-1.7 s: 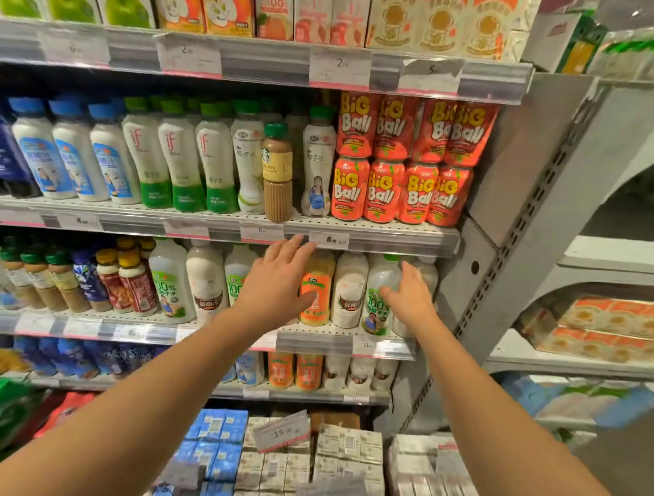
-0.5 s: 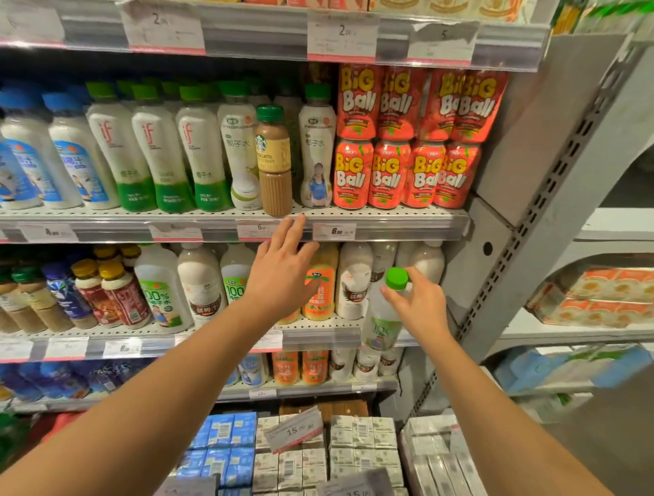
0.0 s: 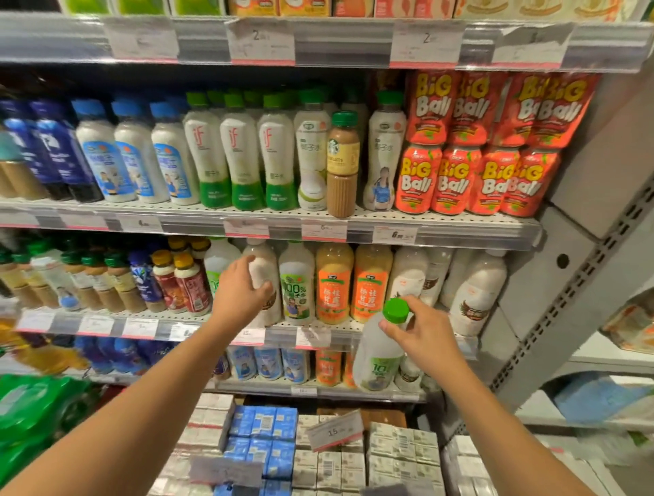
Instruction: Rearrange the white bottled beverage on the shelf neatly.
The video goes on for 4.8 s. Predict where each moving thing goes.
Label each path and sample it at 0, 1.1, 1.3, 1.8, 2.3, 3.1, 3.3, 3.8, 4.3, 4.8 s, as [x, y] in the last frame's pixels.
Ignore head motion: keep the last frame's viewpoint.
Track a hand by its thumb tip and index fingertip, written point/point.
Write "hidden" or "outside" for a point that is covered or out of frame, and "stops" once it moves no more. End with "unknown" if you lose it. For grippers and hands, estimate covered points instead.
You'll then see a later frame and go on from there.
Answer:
large 100% coconut water bottle with green cap: [380, 348] [314, 325] [308, 319] [273, 297] [251, 288] [260, 285] [259, 286] [262, 280] stops
white coconut milk bottle with white cap: [264, 284] [258, 287] [258, 288] [204, 308] [161, 326] [180, 338] [186, 337] [240, 326] [353, 333] [449, 314]
left hand: [268, 284]/[254, 260] [277, 259]/[252, 253] [278, 271]/[254, 258] [214, 289]/[193, 270] [165, 304]/[151, 293] [184, 309]/[176, 303] [192, 307]/[184, 301] [248, 293]/[242, 285] [376, 304]/[357, 277] [395, 270]/[389, 225]
right hand: [380, 323]/[389, 311] [311, 297]/[319, 286] [305, 289]/[314, 279] [273, 270]/[283, 265] [250, 260]/[260, 259] [253, 246]/[271, 260] [254, 249]/[269, 262] [240, 361]/[266, 313] [333, 342]/[368, 317] [428, 321]/[462, 295]

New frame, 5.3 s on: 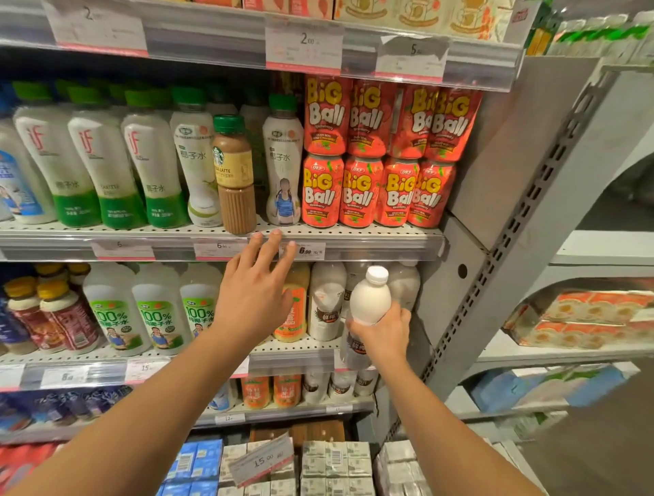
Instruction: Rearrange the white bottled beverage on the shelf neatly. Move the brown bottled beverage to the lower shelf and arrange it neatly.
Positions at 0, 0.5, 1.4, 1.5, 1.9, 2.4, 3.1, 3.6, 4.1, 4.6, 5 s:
white coconut milk bottle with white cap: [365, 317] [358, 309] [363, 300] [361, 301] [363, 300] [363, 300] [363, 300] [361, 306] stops
left hand: [285, 293]/[287, 248] [286, 294]/[287, 246] [331, 266]/[324, 282] [325, 265]/[319, 278] [330, 262]/[315, 281] [331, 264]/[326, 282] [332, 267]/[326, 285] [328, 309]/[320, 287] [213, 278]/[204, 245] [188, 277]/[173, 230] [185, 289]/[182, 247]
right hand: [347, 320]/[385, 304] [341, 309]/[378, 294] [355, 308]/[383, 299] [354, 307]/[382, 299] [354, 307]/[381, 300] [355, 307]/[383, 301] [355, 304]/[383, 300] [334, 316]/[347, 305] [261, 245]/[269, 237] [224, 121]/[241, 99] [201, 149]/[234, 116]

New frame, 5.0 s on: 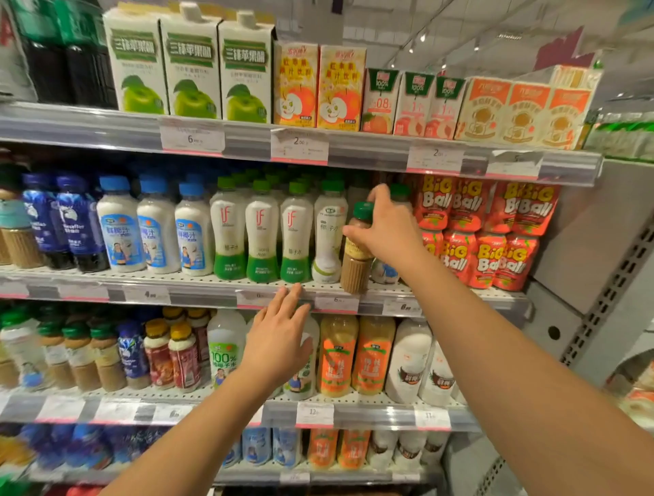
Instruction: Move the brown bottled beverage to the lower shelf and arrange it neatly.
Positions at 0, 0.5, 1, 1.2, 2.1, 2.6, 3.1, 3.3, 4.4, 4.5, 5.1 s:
brown Starbucks latte bottle: [358, 250] [345, 315] [268, 406] [222, 422] [56, 368] [42, 359] [31, 353] [28, 358] [32, 356] [35, 354] [20, 355]
slim coconut water bottle with green cap: [26, 351] [26, 351] [26, 351] [26, 351] [26, 351] [27, 349] [16, 357] outside outside outside outside
left hand: [313, 336]/[308, 300] [293, 377]/[291, 361] outside outside outside [24, 330]/[17, 306] [15, 340]/[7, 322] outside outside outside outside
right hand: [344, 225]/[369, 201] [329, 314]/[351, 281] [248, 419]/[276, 371] [200, 435]/[235, 388] [14, 373]/[49, 346] [2, 355]/[33, 331] outside/[14, 329] outside/[13, 333] [1, 344]/[23, 325] [6, 340]/[25, 326] outside/[14, 307]

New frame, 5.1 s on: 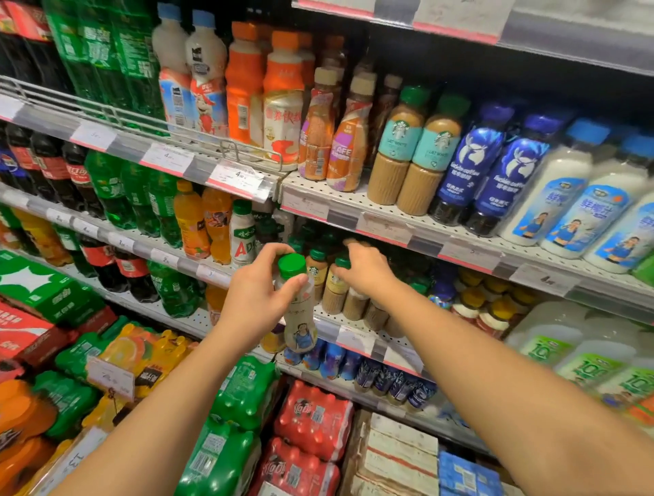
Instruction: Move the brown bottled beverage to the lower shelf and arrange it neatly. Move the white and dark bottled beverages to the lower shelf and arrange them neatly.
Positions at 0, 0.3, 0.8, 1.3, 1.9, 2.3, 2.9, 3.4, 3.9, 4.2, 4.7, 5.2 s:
slim coconut water bottle with green cap: [297, 305] [366, 311] [558, 376] outside outside outside outside outside outside outside stops
left hand: [305, 275]/[294, 256] [375, 274]/[362, 254] [602, 334]/[569, 302] outside outside outside outside outside outside outside [542, 295]/[530, 266] [523, 84]/[542, 17]
right hand: [333, 267]/[345, 241] [384, 309]/[385, 288] [528, 371]/[539, 341] outside outside outside outside outside outside outside outside outside

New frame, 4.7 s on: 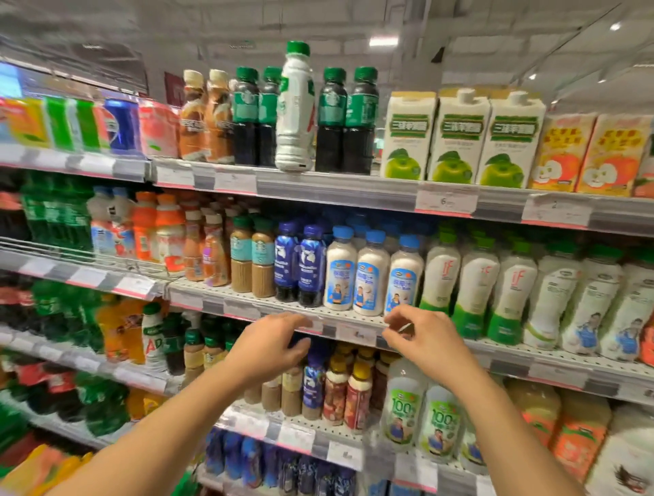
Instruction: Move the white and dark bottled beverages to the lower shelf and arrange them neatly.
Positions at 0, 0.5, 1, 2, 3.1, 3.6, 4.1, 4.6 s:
white AD milk bottle with green cap: [295, 108] [295, 108] [296, 113] [303, 113] [226, 287] [178, 348] [145, 330] [159, 341]
left hand: [310, 339]/[312, 321] [241, 217]/[247, 188] [246, 196]/[246, 156] [246, 205]/[249, 174] [126, 309]/[146, 293] [81, 344]/[100, 326] [128, 335]/[147, 314] [159, 336]/[161, 328]
right hand: [383, 333]/[384, 326] [295, 208]/[296, 203] [285, 109]/[291, 105] [270, 78]/[291, 37] [186, 256]/[223, 203] [147, 314]/[180, 269] [142, 287]/[152, 278] [150, 306]/[172, 299]

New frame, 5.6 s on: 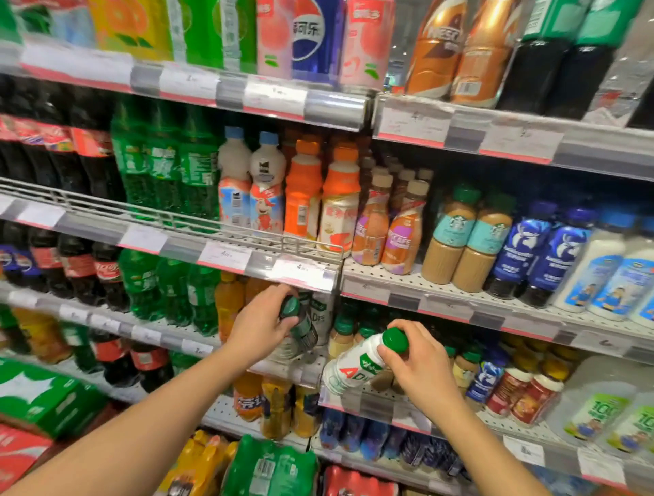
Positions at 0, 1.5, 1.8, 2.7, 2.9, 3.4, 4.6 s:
white AD milk bottle with green cap: [363, 362] [310, 330] [313, 332] [313, 332] [313, 332] hidden hidden
dark Starbucks coffee bottle: [298, 325] [229, 371] [249, 366] [487, 296] [557, 244] outside outside
left hand: [298, 320]/[295, 299] [233, 350]/[230, 326] [257, 342]/[251, 322] [495, 226]/[500, 190] [539, 189]/[550, 132] [534, 186]/[538, 122] [545, 187]/[541, 124]
right hand: [380, 348]/[386, 332] [305, 306]/[322, 299] [297, 343]/[300, 322] [483, 294]/[499, 272] [562, 237]/[578, 218] outside [640, 78]/outside

